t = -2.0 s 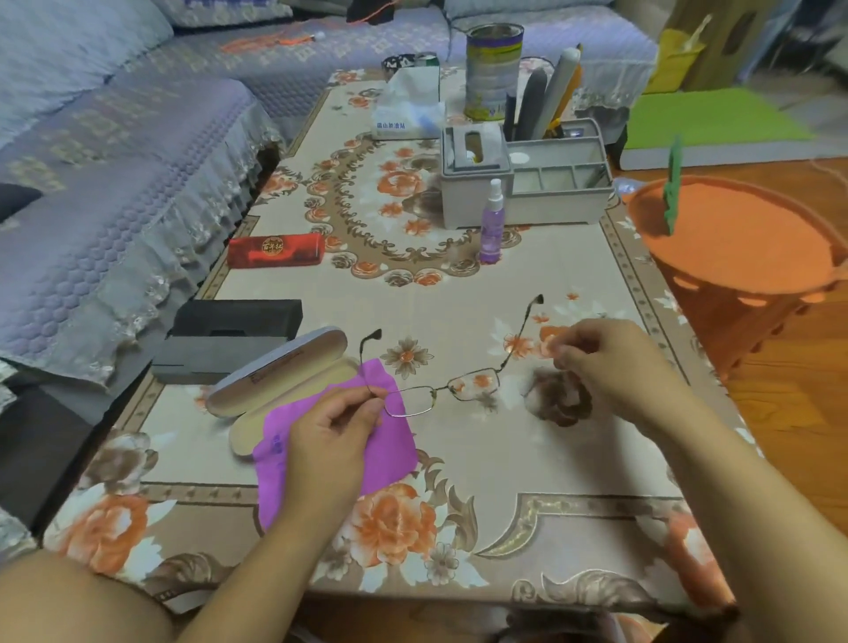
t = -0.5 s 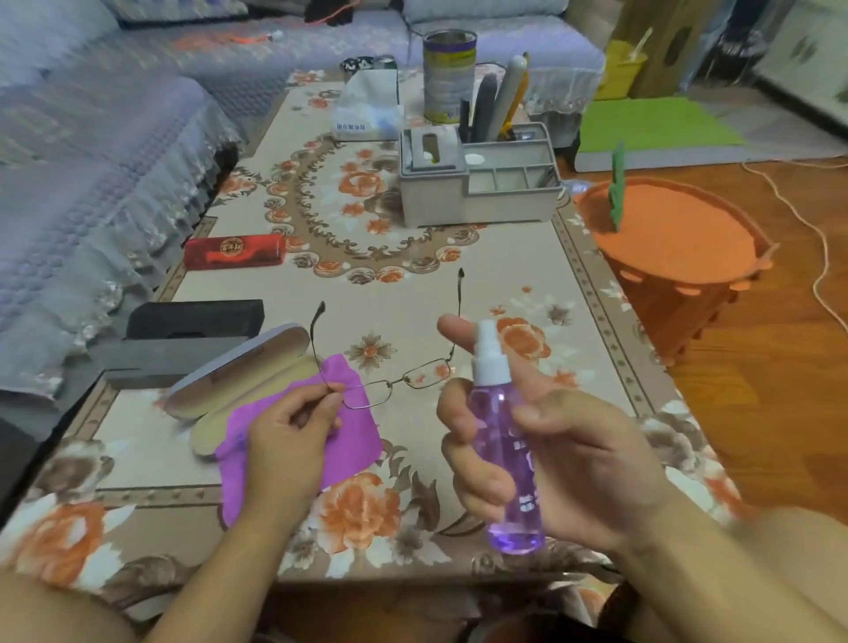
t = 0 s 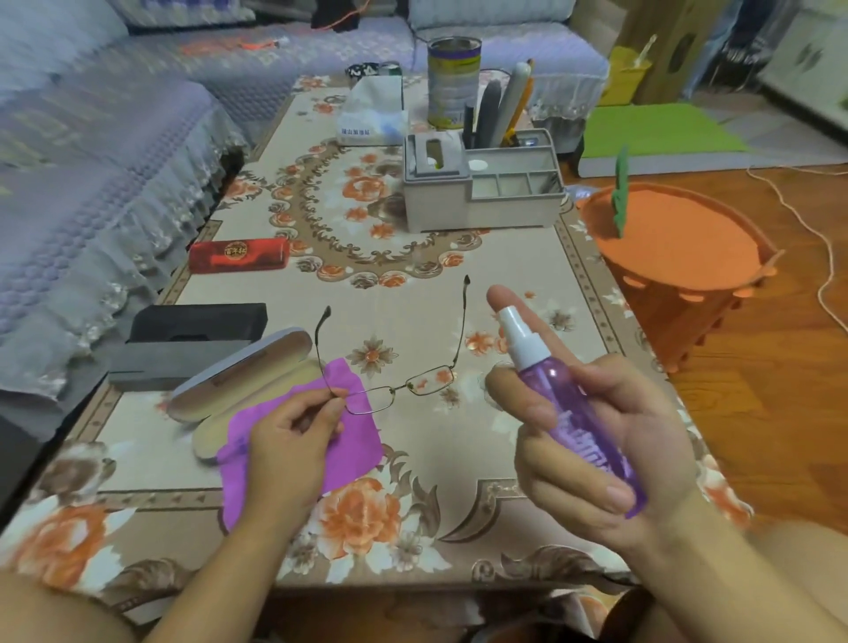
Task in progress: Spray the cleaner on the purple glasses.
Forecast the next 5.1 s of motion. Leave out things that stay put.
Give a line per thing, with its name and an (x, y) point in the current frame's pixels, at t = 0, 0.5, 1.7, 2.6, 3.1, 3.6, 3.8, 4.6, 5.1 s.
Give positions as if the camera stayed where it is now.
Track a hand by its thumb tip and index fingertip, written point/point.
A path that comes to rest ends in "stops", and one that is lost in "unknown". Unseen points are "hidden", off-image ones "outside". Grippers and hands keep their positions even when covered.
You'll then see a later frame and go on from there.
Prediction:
thin metal-framed glasses: (400, 388) (400, 388) (439, 348) (442, 349) (470, 317) (449, 312) (447, 308) (309, 367) (286, 375)
purple spray bottle: (532, 435) (560, 413) (474, 404) (535, 360) (515, 384) (540, 377) (564, 361) (517, 332) (435, 237)
left hand: (336, 400)/(340, 386) (335, 401)/(339, 387) (377, 383)/(381, 380) (389, 377)/(390, 377) (406, 350)/(413, 341) (385, 341)/(394, 334) (382, 338)/(391, 331) (239, 364)/(250, 368) (230, 359)/(246, 356)

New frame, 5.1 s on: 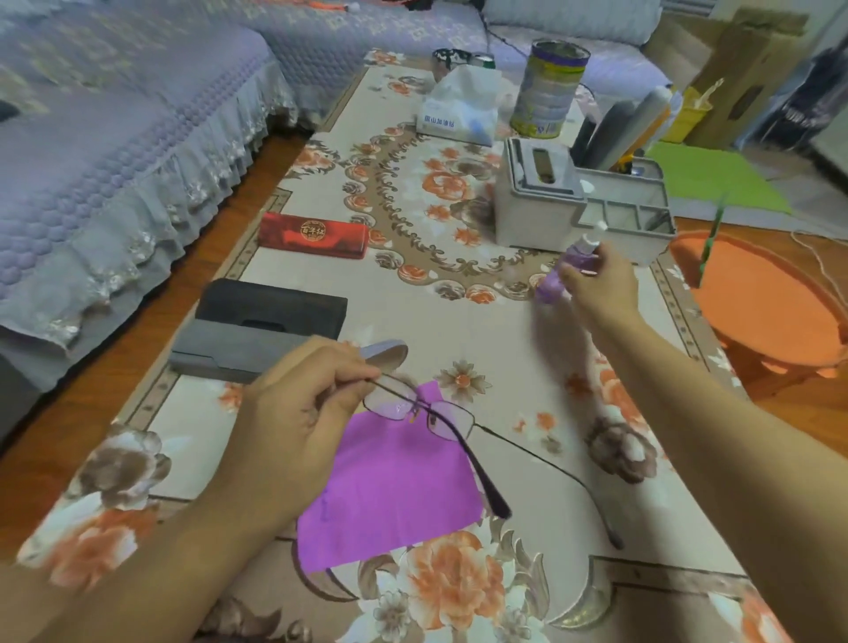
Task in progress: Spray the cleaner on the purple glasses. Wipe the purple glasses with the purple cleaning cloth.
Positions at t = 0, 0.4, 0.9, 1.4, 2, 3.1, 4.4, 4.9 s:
thin metal-framed glasses: (420, 410) (442, 413) (437, 440) (309, 558) (370, 595) (442, 603) (493, 553) (565, 576)
purple spray bottle: (570, 266) (553, 254) stops
purple cleaning cloth: (391, 480) (391, 480) (429, 442) (386, 464) (497, 477) (585, 508) (572, 554) (559, 409)
left hand: (358, 380)/(374, 378) (385, 388)/(404, 384) (351, 397)/(371, 393) (295, 452)/(311, 448) (373, 479)/(378, 469) (455, 492)/(466, 486) (455, 473)/(464, 463) (514, 471)/(500, 455)
right hand: (560, 270)/(566, 256) (538, 263)/(551, 243) (592, 396)/(584, 392) (469, 533)/(468, 512) (585, 444)/(600, 460) (593, 451)/(583, 415) (538, 525)/(543, 516) (607, 422)/(629, 426)

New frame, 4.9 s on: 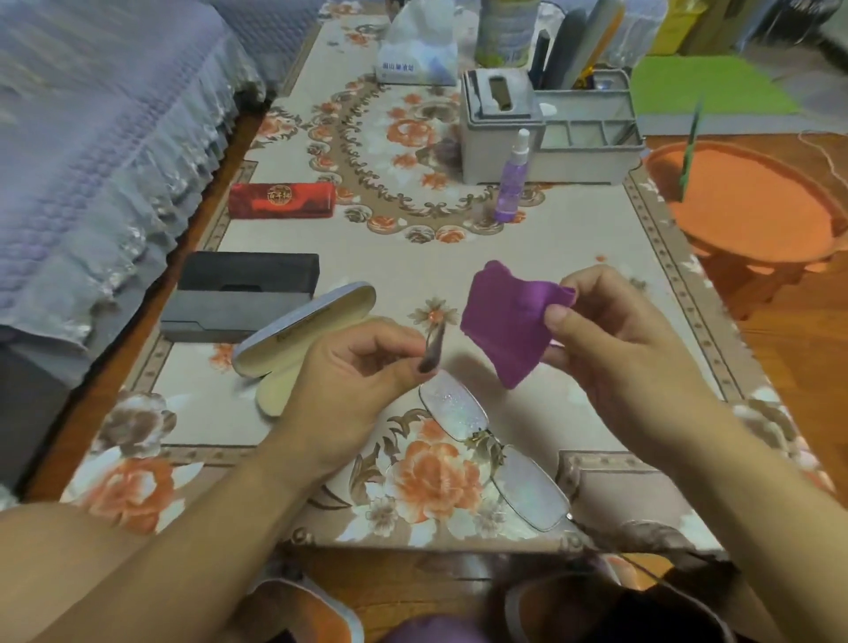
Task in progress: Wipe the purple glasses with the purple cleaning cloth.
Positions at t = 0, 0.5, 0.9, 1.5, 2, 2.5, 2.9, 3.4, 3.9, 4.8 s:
thin metal-framed glasses: (493, 441) (504, 444) (499, 459) (495, 477) (497, 496) (474, 503) (466, 511) (443, 502) (449, 518) (463, 485)
purple cleaning cloth: (511, 320) (476, 383) (460, 426) (432, 463) (429, 477) (411, 475) (436, 472) (407, 456) (429, 474) (425, 456)
left hand: (442, 360)/(435, 352) (442, 367)/(444, 358) (456, 379)/(460, 369) (460, 403)/(465, 394) (457, 410)/(456, 405) (462, 395)/(459, 389) (469, 384)/(472, 387) (444, 364)/(451, 370) (471, 404)/(479, 401) (458, 374)/(465, 373)
right hand: (538, 315)/(555, 314) (495, 342)/(472, 346) (452, 413)/(449, 418) (450, 417)/(426, 428) (441, 423)/(427, 440) (440, 436)/(413, 443) (425, 484)/(417, 452) (429, 451)/(396, 454) (417, 494)/(421, 484) (417, 437)/(410, 435)

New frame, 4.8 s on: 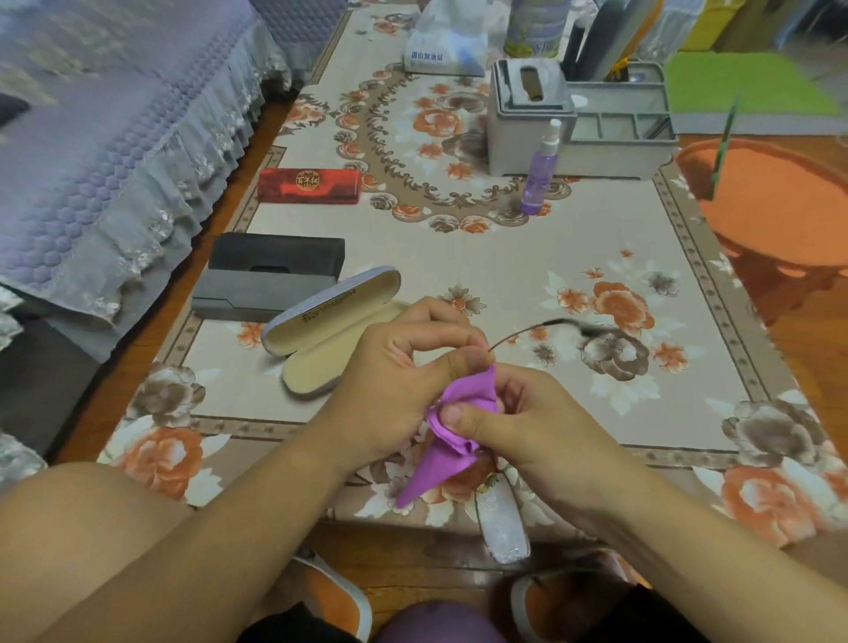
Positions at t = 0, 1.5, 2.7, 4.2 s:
thin metal-framed glasses: (488, 464) (488, 400) (490, 403) (494, 414)
purple cleaning cloth: (450, 435) (465, 375) (469, 372) (478, 381)
left hand: (486, 357)/(493, 356) (473, 372)/(470, 374) (469, 368)/(473, 361) (469, 389)/(483, 372)
right hand: (443, 416)/(437, 413) (495, 398)/(475, 362) (489, 377)/(467, 364) (489, 399)/(486, 387)

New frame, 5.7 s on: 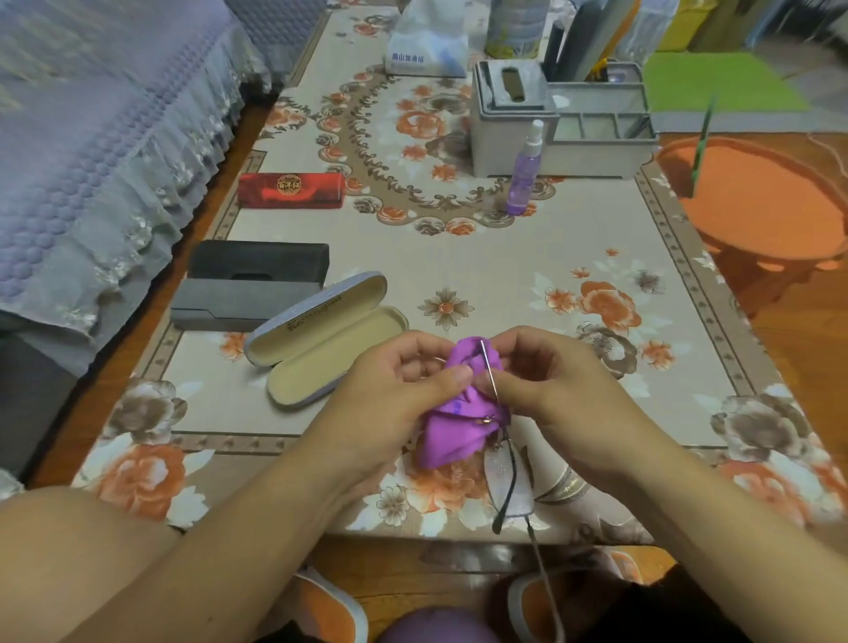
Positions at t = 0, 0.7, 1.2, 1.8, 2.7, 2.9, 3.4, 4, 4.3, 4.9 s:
thin metal-framed glasses: (497, 428) (486, 432) (518, 431) (518, 452) (537, 460) (504, 427) (468, 411) (480, 410) (458, 393) (469, 415)
purple cleaning cloth: (461, 408) (449, 409) (474, 424) (475, 464) (482, 463) (523, 373) (592, 349) (569, 335) (489, 453) (495, 499)
left hand: (472, 382)/(469, 362) (459, 371)/(463, 360) (477, 388)/(480, 372) (466, 377)/(482, 372) (463, 378)/(481, 366) (426, 352)/(431, 340) (383, 325)/(385, 322) (399, 326)/(399, 314) (385, 312)/(386, 303) (402, 329)/(401, 317)
right hand: (479, 378)/(472, 368) (472, 381)/(466, 377) (482, 360)/(477, 389) (480, 425)/(465, 417) (459, 401)/(442, 421) (528, 342)/(493, 341) (600, 309)/(578, 270) (570, 292)/(578, 340) (543, 374)/(502, 433) (489, 455)/(491, 462)

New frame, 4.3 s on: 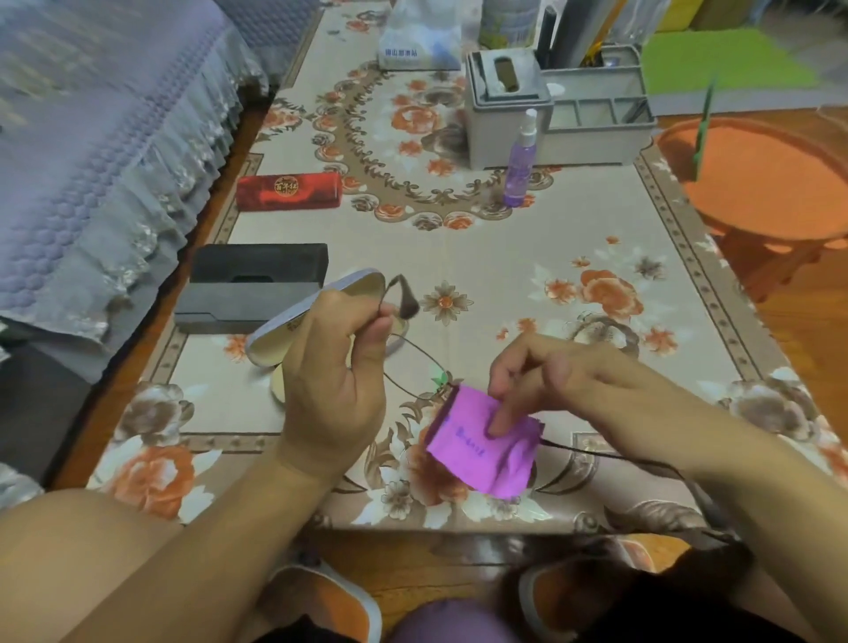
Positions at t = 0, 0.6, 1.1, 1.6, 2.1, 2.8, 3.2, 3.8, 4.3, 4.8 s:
thin metal-framed glasses: (453, 386) (464, 407) (464, 397) (474, 380) (491, 359) (482, 357) (485, 357) (492, 354) (477, 348) (485, 338)
purple cleaning cloth: (485, 444) (494, 490) (490, 482) (487, 467) (486, 435) (463, 418) (471, 418) (478, 426) (468, 407) (465, 399)
left hand: (378, 309)/(380, 300) (394, 325)/(394, 313) (391, 314)/(395, 307) (401, 298)/(408, 290) (493, 393)/(505, 382) (467, 379)/(471, 377) (470, 384)/(478, 378) (472, 373)/(485, 390) (459, 368)/(475, 369) (479, 390)/(473, 361)
right hand: (534, 364)/(499, 425) (487, 447)/(489, 453) (468, 436)/(460, 435) (472, 418)/(467, 422) (479, 392)/(497, 380) (491, 382)/(486, 385) (482, 379)/(483, 386) (496, 373)/(496, 382) (490, 366)/(479, 376) (492, 390)/(475, 393)

